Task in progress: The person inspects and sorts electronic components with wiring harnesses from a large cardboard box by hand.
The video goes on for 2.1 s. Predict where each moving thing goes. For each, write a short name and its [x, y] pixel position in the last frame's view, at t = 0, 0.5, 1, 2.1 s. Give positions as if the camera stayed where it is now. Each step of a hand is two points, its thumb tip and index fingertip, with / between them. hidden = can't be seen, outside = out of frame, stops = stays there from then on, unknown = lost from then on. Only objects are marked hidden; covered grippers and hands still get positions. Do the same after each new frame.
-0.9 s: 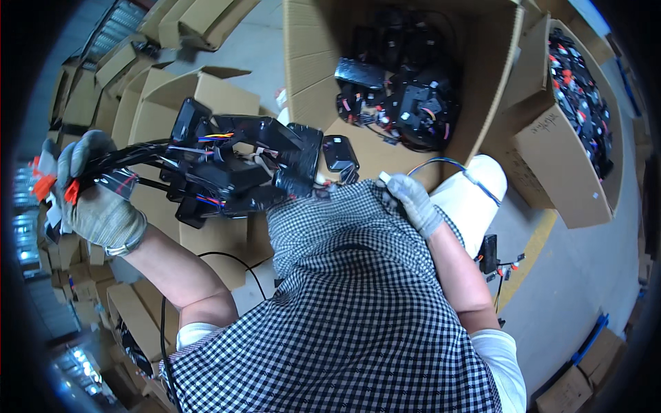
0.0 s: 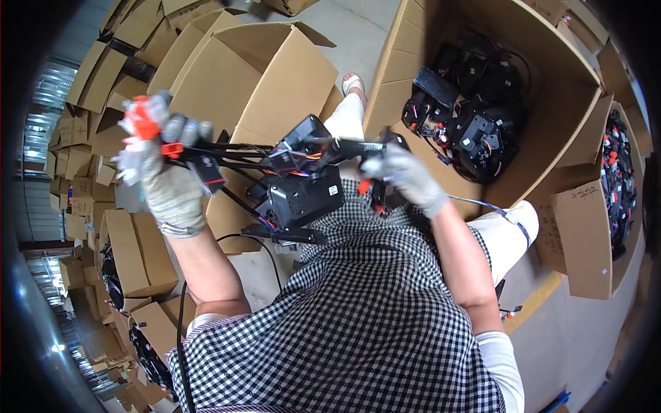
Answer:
bundle of black modules with wiring harnesses: [274, 178] [221, 149] [202, 157] hidden
small black module with cable and red connector: [393, 145] [437, 154] [440, 178] [428, 172]
blue multicolor test cable with white connector: [481, 203] [502, 202] [497, 197] [484, 196]
left hand: [143, 144]/[163, 101] [73, 147]/[75, 133] [176, 133]/[172, 136] [409, 217]/[413, 206]
right hand: [379, 174]/[372, 162] [471, 154]/[463, 146] [445, 188]/[445, 172] [429, 216]/[426, 223]

